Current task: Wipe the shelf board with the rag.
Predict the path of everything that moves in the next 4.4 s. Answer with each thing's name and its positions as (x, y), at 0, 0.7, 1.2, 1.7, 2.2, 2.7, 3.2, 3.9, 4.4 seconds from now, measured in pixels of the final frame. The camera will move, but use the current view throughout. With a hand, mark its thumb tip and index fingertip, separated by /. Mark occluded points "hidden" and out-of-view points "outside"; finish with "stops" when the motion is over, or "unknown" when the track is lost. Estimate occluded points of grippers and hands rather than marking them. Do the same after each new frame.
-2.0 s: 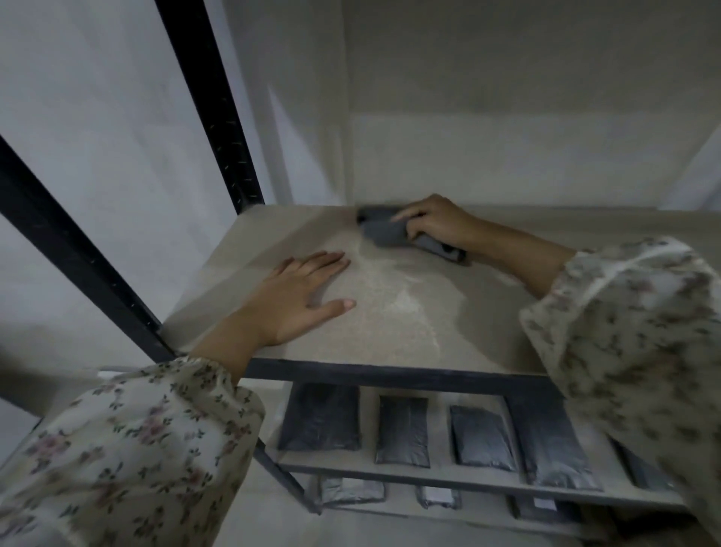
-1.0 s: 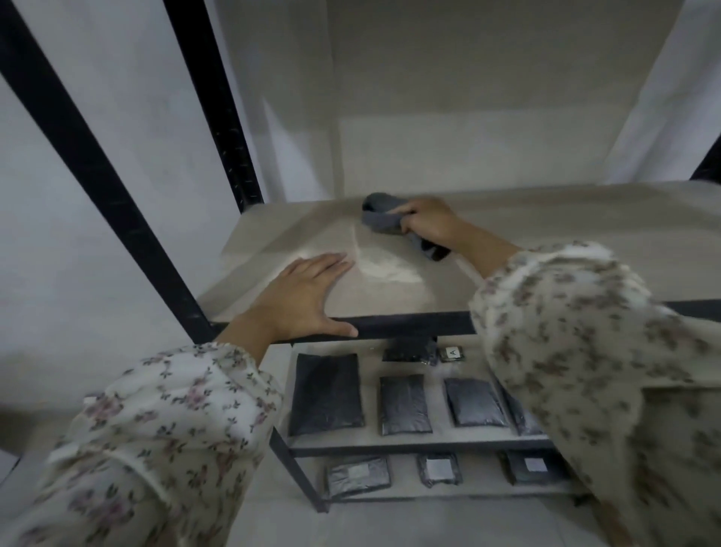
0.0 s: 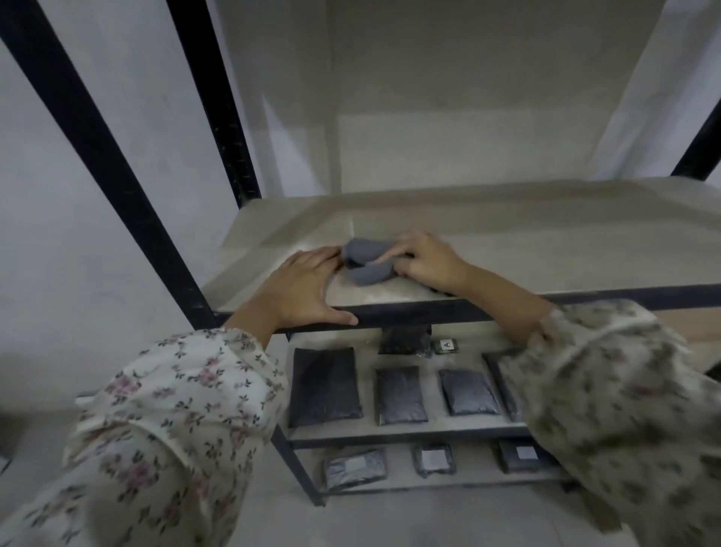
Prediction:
gray folded rag: (376, 262) (385, 295) (367, 260) (349, 222) (339, 192) (323, 193) (302, 206) (312, 202) (284, 198)
left hand: (359, 320)/(349, 248) (356, 317)/(348, 247) (324, 294)/(318, 248) (314, 259)/(304, 234) (314, 251)/(305, 228) (310, 253)/(302, 228) (303, 253)/(289, 227) (277, 222)/(269, 213) (273, 185)/(259, 174)
right hand: (394, 264)/(371, 260) (404, 301)/(373, 294) (382, 261)/(360, 253) (359, 216)/(341, 219) (345, 193)/(335, 194) (331, 193)/(321, 191) (316, 207)/(296, 209) (317, 203)/(303, 197) (283, 199)/(285, 200)

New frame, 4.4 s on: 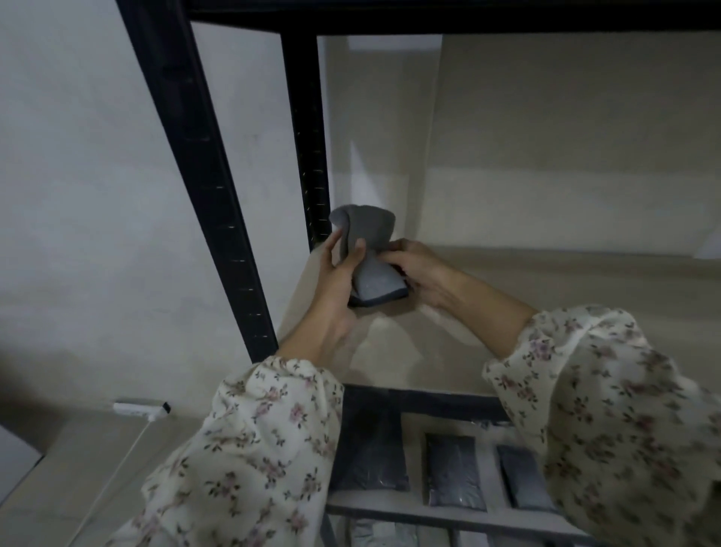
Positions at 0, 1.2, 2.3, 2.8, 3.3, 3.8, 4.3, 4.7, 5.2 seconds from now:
gray folded rag: (371, 255) (336, 279) (356, 292) (348, 308) (354, 308) (388, 311) (440, 262) (437, 292) (422, 292)
left hand: (363, 242)/(347, 228) (349, 294)/(340, 280) (339, 304)/(346, 274) (335, 332)/(337, 289) (343, 330)/(347, 287) (384, 301)/(375, 284) (386, 410)/(352, 316) (373, 409)/(347, 310) (375, 407)/(347, 309)
right hand: (369, 256)/(370, 257) (432, 301)/(432, 281) (445, 321)/(439, 299) (442, 328)/(439, 299) (438, 337)/(445, 307) (407, 293)/(400, 296) (444, 268)/(454, 220) (417, 281)/(416, 262) (402, 289)/(399, 268)

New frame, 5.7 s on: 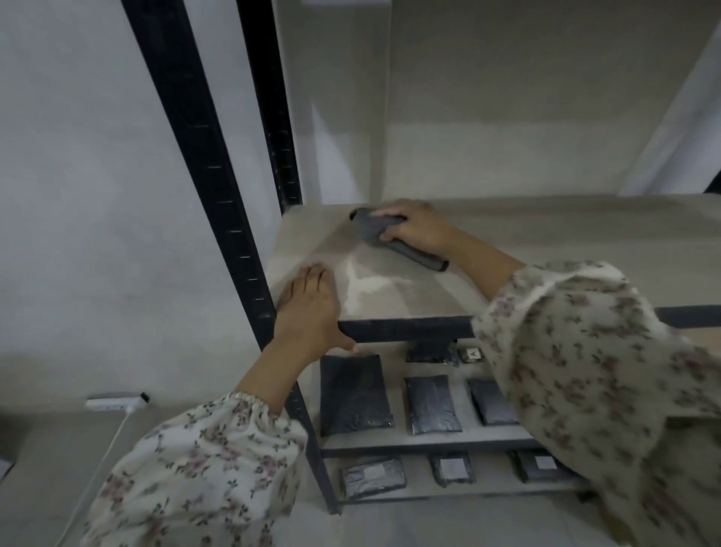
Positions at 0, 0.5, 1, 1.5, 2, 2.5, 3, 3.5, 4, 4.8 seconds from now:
gray folded rag: (393, 238) (366, 278) (399, 273) (362, 279) (394, 261) (387, 323) (341, 261) (331, 260) (362, 235) (373, 248)
left hand: (362, 342)/(326, 259) (362, 344)/(327, 262) (359, 343)/(327, 264) (362, 345)/(325, 264) (360, 345)/(326, 263) (356, 346)/(327, 267) (316, 236)/(348, 247) (321, 281)/(322, 240) (352, 249)/(355, 211) (364, 254)/(372, 226)
right hand: (380, 237)/(368, 215) (374, 282)/(347, 275) (408, 271)/(377, 255) (371, 287)/(347, 278) (395, 258)/(366, 245) (407, 320)/(370, 317) (334, 252)/(323, 254) (391, 300)/(387, 280) (420, 350)/(411, 274) (420, 338)/(416, 267)

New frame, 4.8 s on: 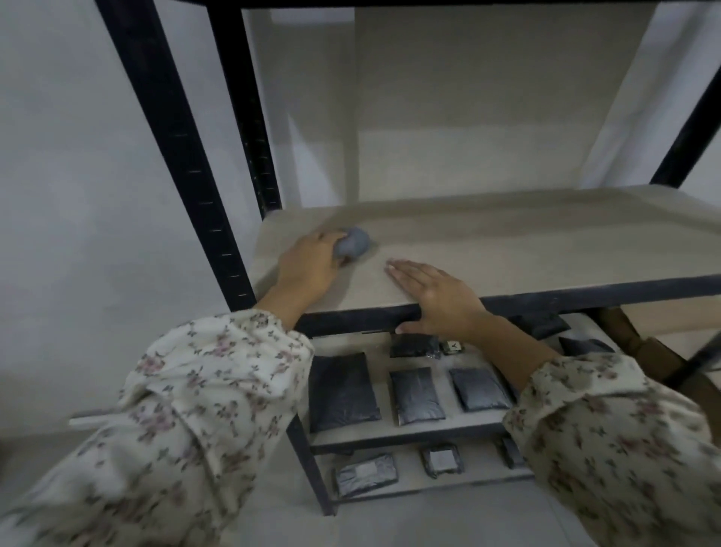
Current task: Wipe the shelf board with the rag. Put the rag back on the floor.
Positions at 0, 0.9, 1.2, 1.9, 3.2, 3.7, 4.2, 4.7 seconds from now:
gray folded rag: (347, 245) (456, 268) (502, 233) (428, 288) outside outside outside outside
left hand: (339, 251)/(345, 225) (441, 246)/(415, 245) (426, 288)/(395, 253) (416, 329)/(388, 261) outside/(717, 503) outside outside outside
right hand: (394, 325)/(388, 260) (461, 243)/(461, 214) (502, 240)/(503, 209) (437, 303)/(407, 277) outside outside outside outside

